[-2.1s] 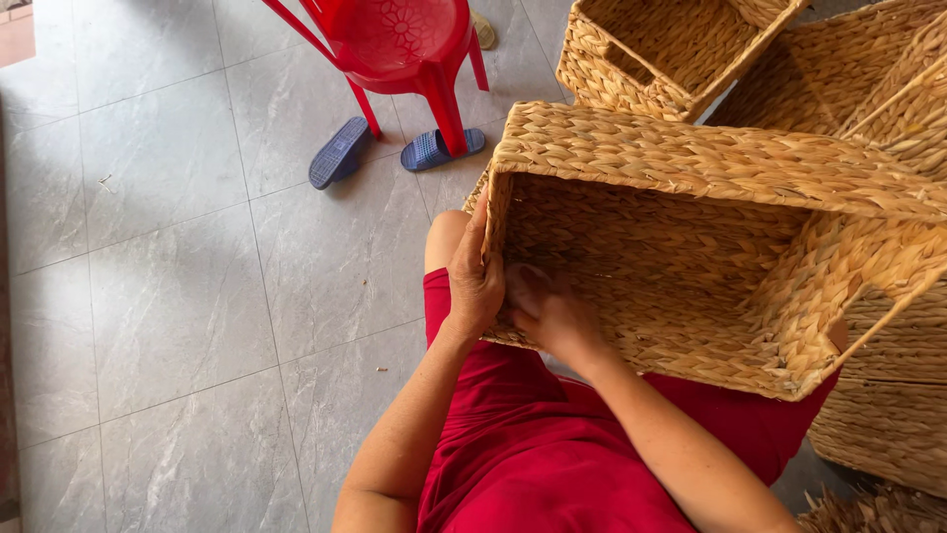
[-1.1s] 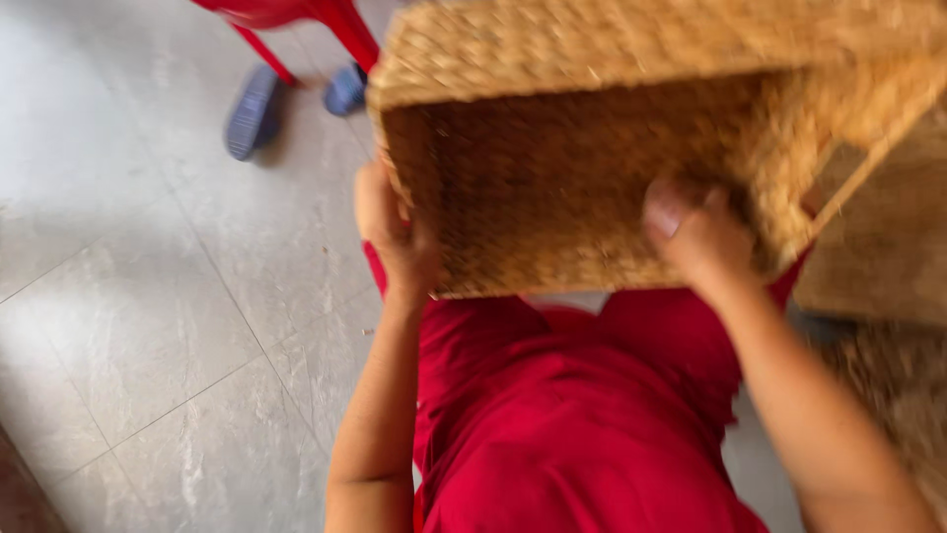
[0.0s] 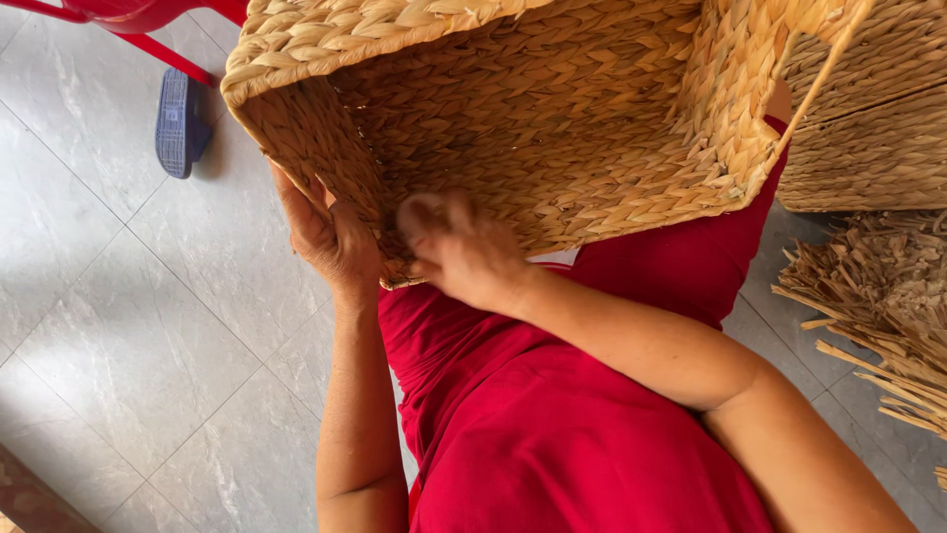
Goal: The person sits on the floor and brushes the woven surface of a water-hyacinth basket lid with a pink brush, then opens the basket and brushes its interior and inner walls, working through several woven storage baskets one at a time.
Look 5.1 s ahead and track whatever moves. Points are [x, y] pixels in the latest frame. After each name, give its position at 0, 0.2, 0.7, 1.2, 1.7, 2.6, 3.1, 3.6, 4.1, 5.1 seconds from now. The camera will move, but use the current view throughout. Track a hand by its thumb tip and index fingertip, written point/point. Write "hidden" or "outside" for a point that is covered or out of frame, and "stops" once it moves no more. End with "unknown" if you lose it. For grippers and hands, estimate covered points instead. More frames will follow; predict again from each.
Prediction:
rectangular woven water-hyacinth basket: [533, 111] [537, 111] [546, 82] [546, 84] [543, 82] [549, 85] [548, 84] [547, 85] [550, 81] [524, 127]
pink scrub brush: [425, 225] [503, 208] [466, 192] [628, 127] [521, 158] [592, 141] [441, 194] [642, 138] [480, 203] [668, 143]
left hand: [331, 192]/[276, 149] [333, 197]/[273, 150] [332, 188]/[288, 125] [334, 175]/[303, 127] [336, 172]/[297, 123] [349, 189]/[298, 134] [334, 172]/[292, 120] [337, 176]/[279, 129] [342, 193]/[311, 132] [345, 203]/[323, 151]
right hand: [434, 258]/[421, 213] [496, 239]/[480, 189] [465, 224]/[450, 183] [605, 164]/[607, 132] [512, 185]/[494, 147] [565, 171]/[560, 143] [450, 227]/[434, 181] [613, 171]/[617, 128] [478, 235]/[459, 198] [631, 178]/[635, 125]

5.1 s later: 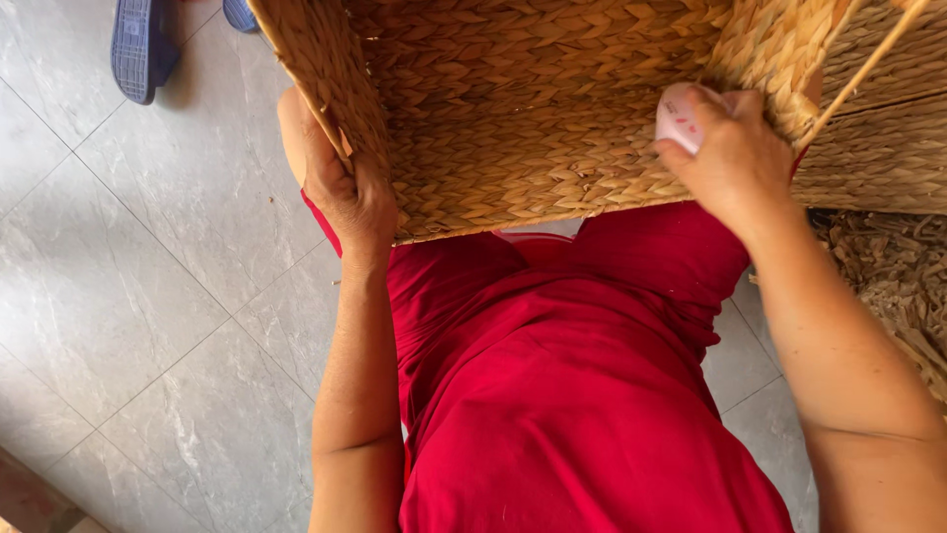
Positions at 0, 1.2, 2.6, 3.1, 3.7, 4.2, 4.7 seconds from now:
rectangular woven water-hyacinth basket: [555, 81] [544, 86] [473, 52] [16, 32] outside outside outside
pink scrub brush: [690, 118] [510, 158] [755, 116] [743, 74] [661, 25] [632, 31] [623, 30]
left hand: [349, 146]/[331, 81] [343, 167]/[300, 92] [314, 193]/[294, 169] outside [0, 86]/outside outside outside
right hand: [646, 152]/[658, 95] [497, 197]/[496, 141] [788, 139]/[781, 69] [784, 87]/[761, 33] [688, 16]/outside [653, 19]/outside [641, 18]/outside

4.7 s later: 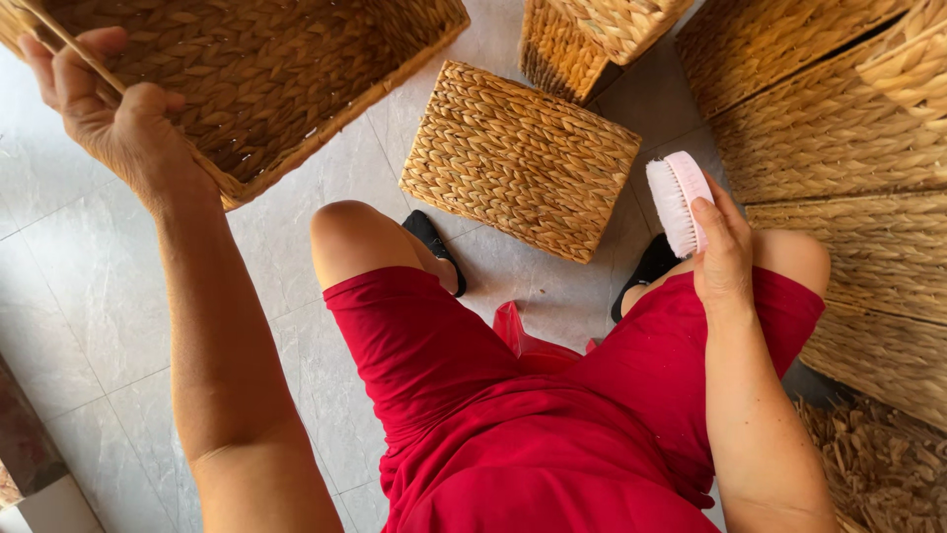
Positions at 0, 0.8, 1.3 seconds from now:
rectangular woven water-hyacinth basket: [244, 71] [193, 180] [317, 195]
pink scrub brush: [681, 203] [664, 201] [660, 204]
left hand: [162, 103]/[125, 58] [162, 249]/[108, 223] [295, 219]/[274, 196]
right hand: [698, 201]/[693, 171] [679, 198]/[674, 167] [676, 206]/[676, 177]

